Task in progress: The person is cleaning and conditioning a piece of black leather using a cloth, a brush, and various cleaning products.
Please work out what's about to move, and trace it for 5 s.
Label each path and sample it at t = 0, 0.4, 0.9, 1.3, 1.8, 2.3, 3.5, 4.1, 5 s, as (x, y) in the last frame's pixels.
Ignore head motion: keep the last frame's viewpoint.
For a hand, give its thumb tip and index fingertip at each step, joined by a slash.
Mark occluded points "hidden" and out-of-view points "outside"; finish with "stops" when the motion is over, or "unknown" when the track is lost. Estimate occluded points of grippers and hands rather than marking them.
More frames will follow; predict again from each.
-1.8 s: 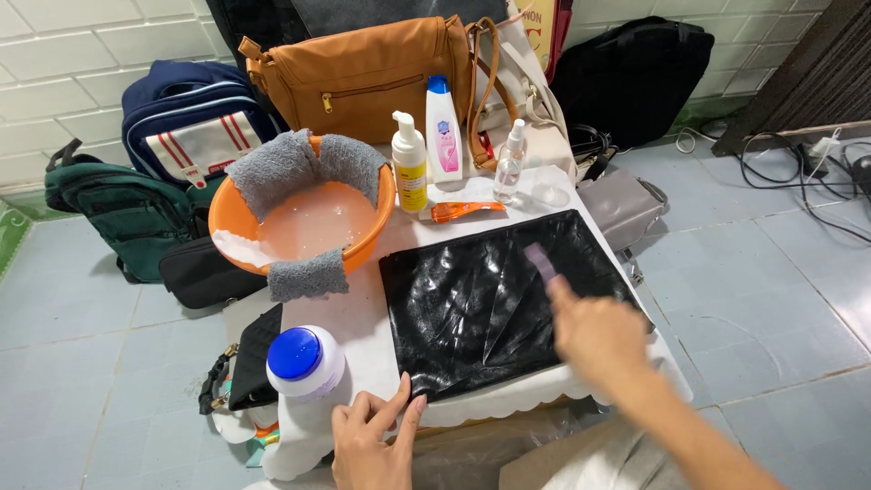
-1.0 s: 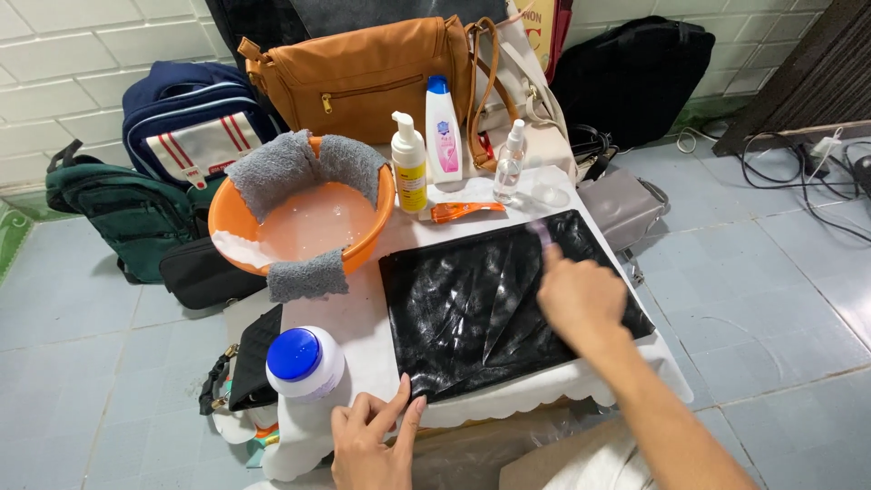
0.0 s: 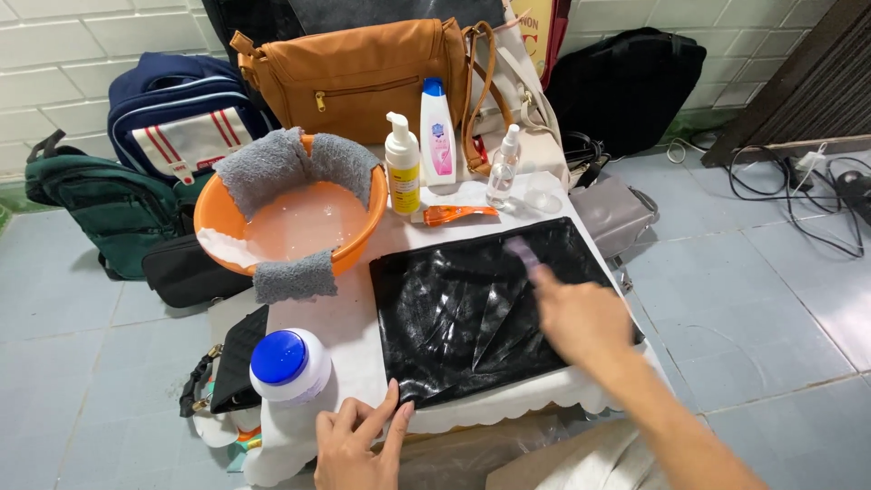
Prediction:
purple toothbrush: (531, 261) (559, 272) (575, 274) (570, 285) (619, 320) (609, 290) (615, 362) stops
flat black leather pouch: (490, 309) (490, 309) (487, 313) (474, 318) (476, 317) (484, 322) (493, 317) stops
left hand: (407, 413)/(400, 395) (407, 412)/(400, 394) (430, 422)/(407, 393) (560, 424)/(549, 385) (587, 419)/(577, 367) (565, 403)/(575, 367) (577, 381)/(570, 366) (567, 387)/(567, 367) (486, 391)/(481, 385)
right hand: (550, 294)/(541, 266) (588, 307)/(577, 284) (599, 311)/(586, 290) (607, 314)/(589, 301) (667, 360)/(641, 336) (646, 330)/(627, 308) (656, 427)/(640, 391) (644, 436)/(635, 399) (620, 430)/(616, 397)

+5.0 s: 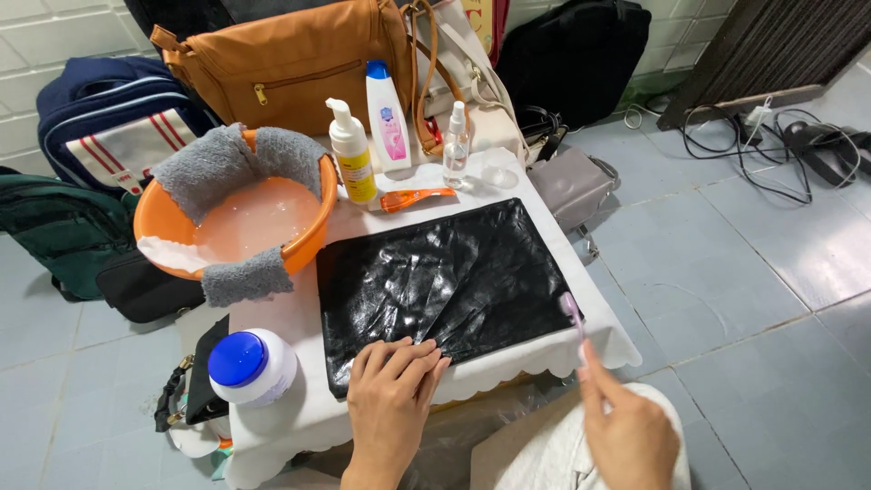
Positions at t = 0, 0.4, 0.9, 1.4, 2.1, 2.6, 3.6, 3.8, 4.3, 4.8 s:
purple toothbrush: (577, 324) (533, 286) (551, 273) (526, 262) (526, 278) (541, 289) (522, 251) (479, 286) (472, 269) (513, 233)
left hand: (444, 362)/(438, 357) (444, 364)/(437, 356) (447, 363)/(437, 356) (446, 360)/(436, 353) (417, 314)/(407, 292) (384, 334)/(376, 309) (376, 335)/(372, 314) stops
right hand: (579, 384)/(575, 354) (552, 335)/(542, 309) (565, 317)/(559, 298) (544, 301)/(538, 283) (542, 322)/(537, 301) (555, 334)/(551, 310) (534, 291)/(529, 269) (510, 317)/(502, 293) (503, 298)/(492, 271) (528, 263)/(522, 247)

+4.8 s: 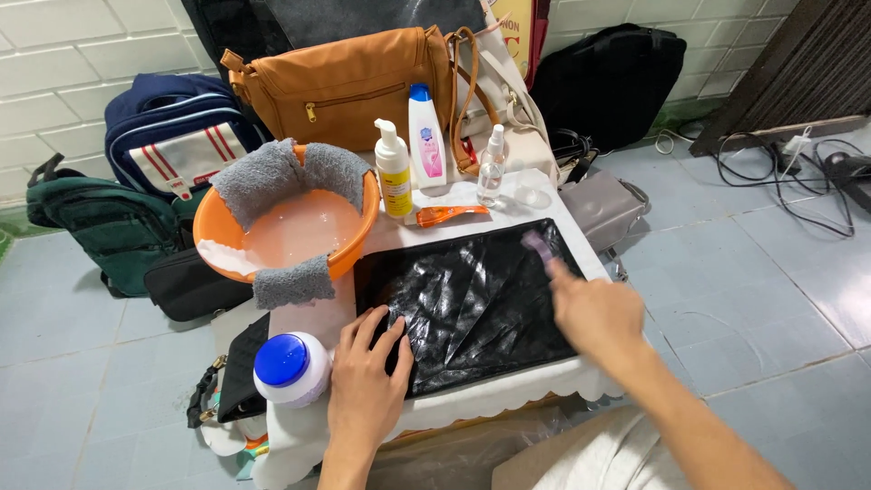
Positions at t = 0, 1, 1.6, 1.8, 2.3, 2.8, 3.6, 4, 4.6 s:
purple toothbrush: (546, 255) (592, 307) (607, 317) (612, 332) (599, 296) (582, 275) (427, 287) (538, 252) (480, 263)
left hand: (407, 346)/(404, 325) (421, 345)/(405, 325) stops
right hand: (561, 285)/(554, 269) (615, 355)/(607, 325) (638, 367)/(624, 338) (644, 380)/(631, 354) (630, 339)/(618, 316) (601, 310)/(593, 294) (456, 321)/(453, 295) (539, 283)/(542, 287) (485, 297)/(482, 279)

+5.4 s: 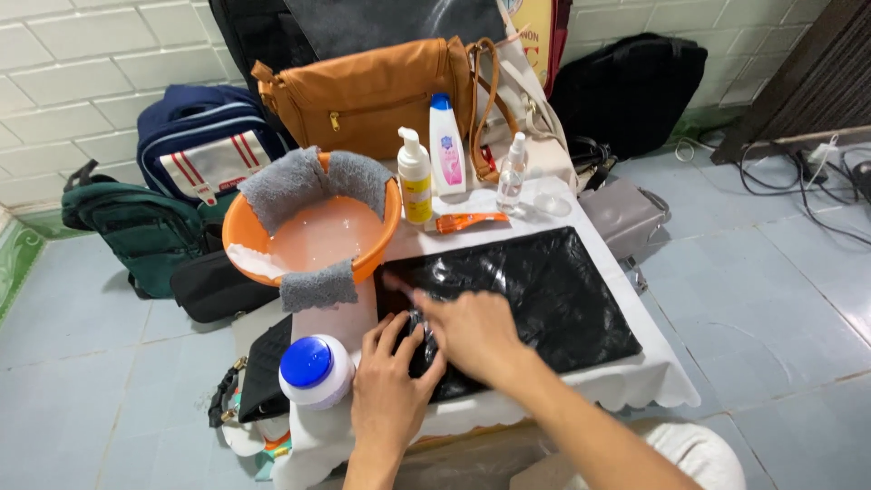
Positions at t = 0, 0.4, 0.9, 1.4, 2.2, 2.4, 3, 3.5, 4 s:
purple toothbrush: (404, 289) (491, 270) (490, 286) (571, 268) (560, 272) (514, 297) (511, 275) (481, 285) (419, 324)
left hand: (439, 355)/(421, 332) (442, 352)/(418, 337) (439, 350)/(416, 336) (439, 352)/(417, 338) (440, 352)/(418, 339) (440, 353)/(418, 339) (433, 350)/(406, 328) (417, 351)/(390, 320) (403, 358)/(386, 318)
right hand: (429, 315)/(421, 293) (509, 298)/(501, 285) (513, 311)/(509, 304) (587, 302)/(577, 285) (581, 306)/(572, 284) (539, 338)/(530, 300) (527, 312)/(520, 293) (497, 323)/(487, 299) (462, 349)/(438, 313)

